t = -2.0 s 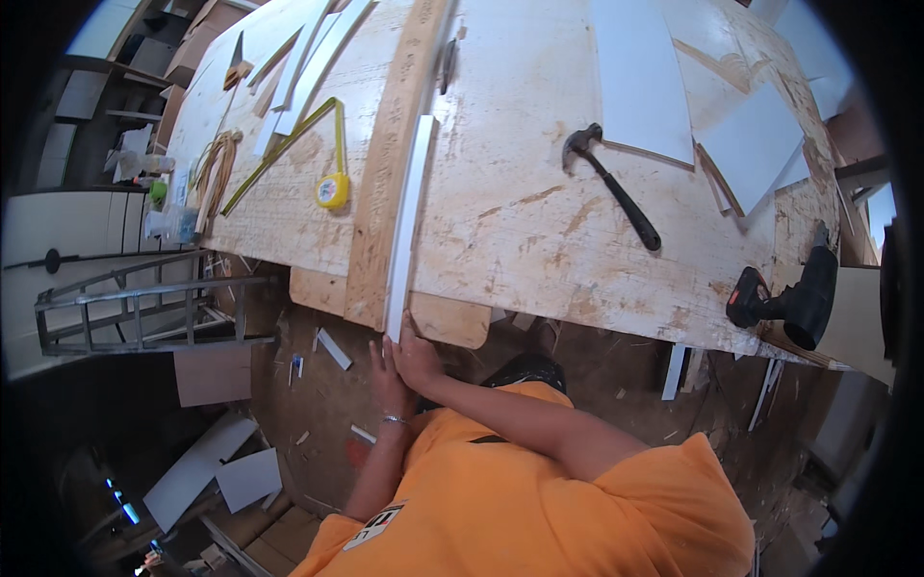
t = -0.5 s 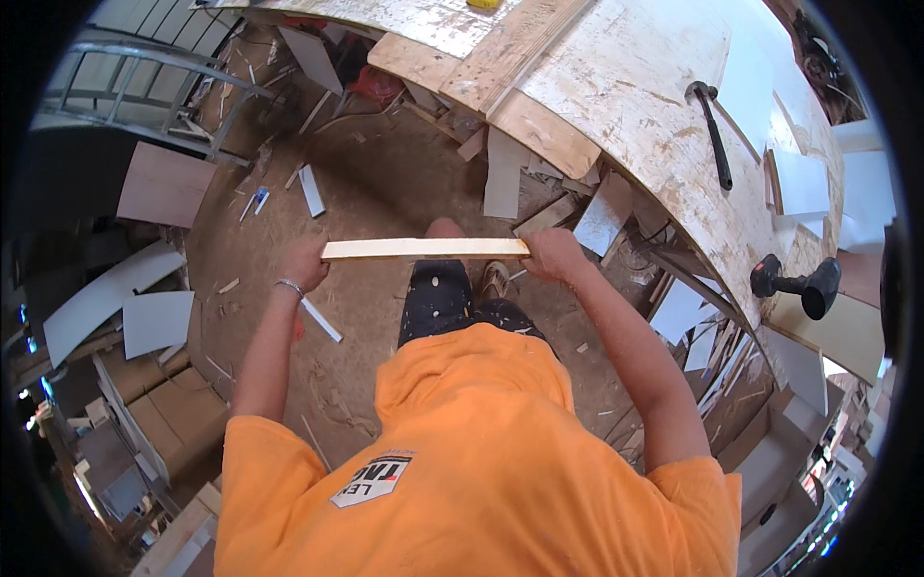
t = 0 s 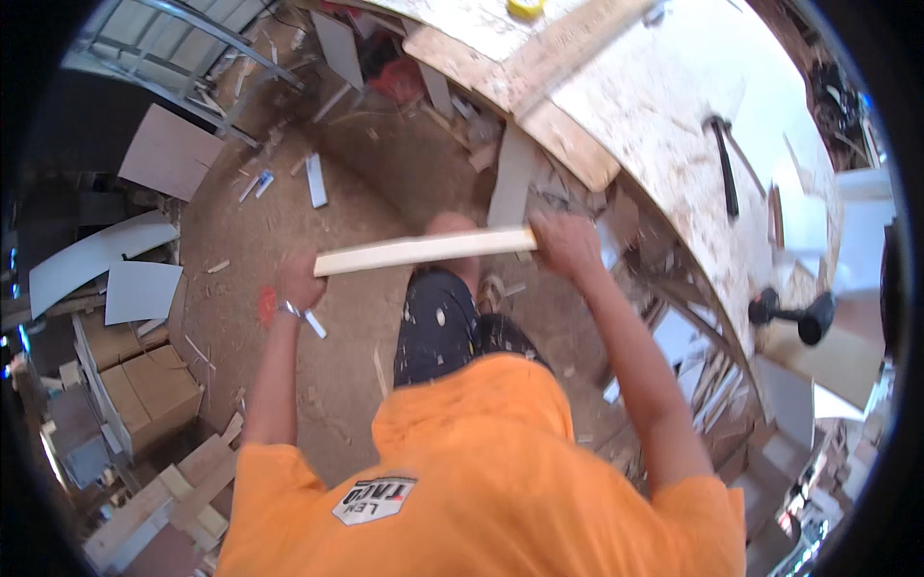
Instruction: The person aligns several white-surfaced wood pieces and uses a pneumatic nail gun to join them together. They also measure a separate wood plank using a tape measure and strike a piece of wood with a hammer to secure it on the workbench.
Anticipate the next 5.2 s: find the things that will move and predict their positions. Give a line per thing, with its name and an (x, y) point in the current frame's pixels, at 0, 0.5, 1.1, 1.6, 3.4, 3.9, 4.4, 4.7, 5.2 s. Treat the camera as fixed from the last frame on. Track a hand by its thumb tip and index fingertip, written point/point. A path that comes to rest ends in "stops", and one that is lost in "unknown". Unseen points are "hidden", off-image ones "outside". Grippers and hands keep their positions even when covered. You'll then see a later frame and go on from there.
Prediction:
white-faced wood strip: (424, 250) (456, 261) (560, 243) (488, 224) (684, 189) (785, 287) (773, 379) (781, 376) (810, 345)
black cordless nail gun: (801, 317) (801, 317) (801, 317) (801, 317) (801, 317) (801, 317) (801, 317) (785, 266) (781, 197)
left hand: (312, 231)/(311, 216) (356, 249)/(352, 237) (455, 155)/(451, 150) (478, 265)/(470, 280) (707, 158)/(694, 168) (789, 304)/(794, 287) (768, 303)/(772, 272) (758, 287)/(756, 269) (755, 231)/(752, 213)
right hand: (542, 200)/(544, 192) (550, 293)/(557, 284) (669, 335)/(681, 319) (583, 333)/(580, 337) (707, 270)/(692, 263) (731, 309)/(745, 293) (770, 376)/(771, 371) (776, 373)/(776, 370) (808, 345)/(804, 341)

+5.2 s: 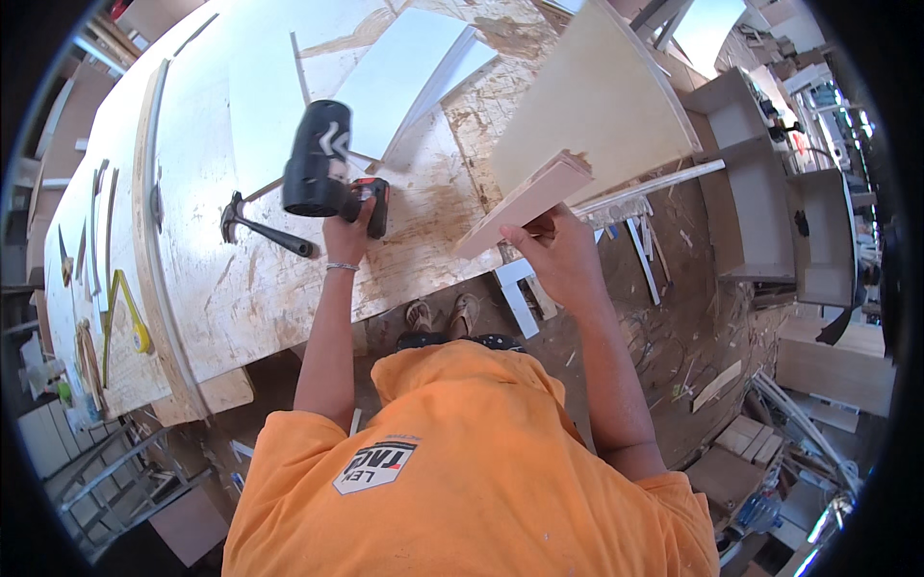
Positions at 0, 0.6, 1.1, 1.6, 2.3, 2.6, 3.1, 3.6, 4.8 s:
white-faced wood strip: (525, 203) (529, 181) (535, 196) (540, 205) (551, 205) (556, 203) (551, 207) (543, 211) (541, 204)
black cordless nail gun: (325, 164) (364, 159) (349, 169) stops
left hand: (373, 200)/(358, 190) (389, 216)/(358, 195) (507, 219)/(504, 201) (533, 243)/(519, 208) (509, 236)/(516, 216) (507, 235)/(515, 217) (498, 230)/(508, 219) (498, 230)/(513, 216) (533, 214)/(527, 199)
right hand: (510, 224)/(515, 210) (518, 197)/(532, 180) (564, 223)/(567, 188) (620, 219)/(635, 183) (604, 222)/(613, 201) (617, 214)/(632, 181) (601, 208)/(618, 186) (598, 210)/(617, 186) (592, 208)/(609, 180)

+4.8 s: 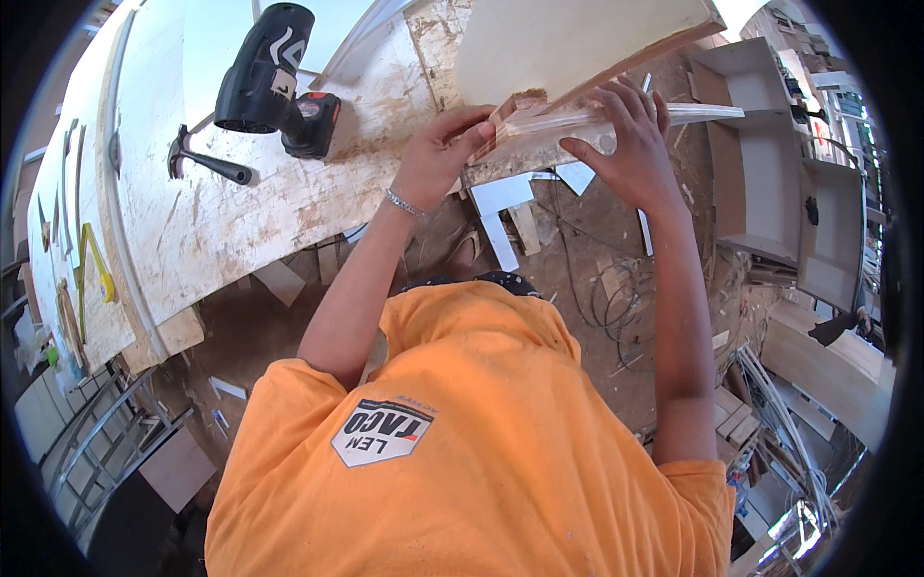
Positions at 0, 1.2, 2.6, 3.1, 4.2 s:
left hand: (492, 129)/(489, 113) (477, 142)/(484, 111) (508, 143)/(490, 109) stops
right hand: (569, 128)/(595, 97) (517, 93)/(556, 102) (505, 92)/(559, 100) (535, 78)/(557, 97) (547, 84)/(559, 100)

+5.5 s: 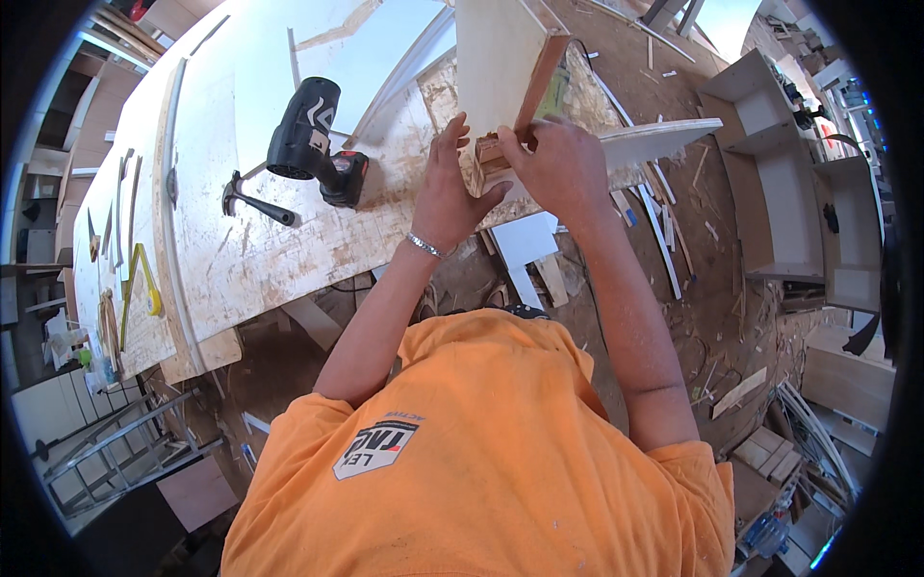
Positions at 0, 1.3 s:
right hand: (503, 131)/(528, 147) (520, 162)/(525, 146)

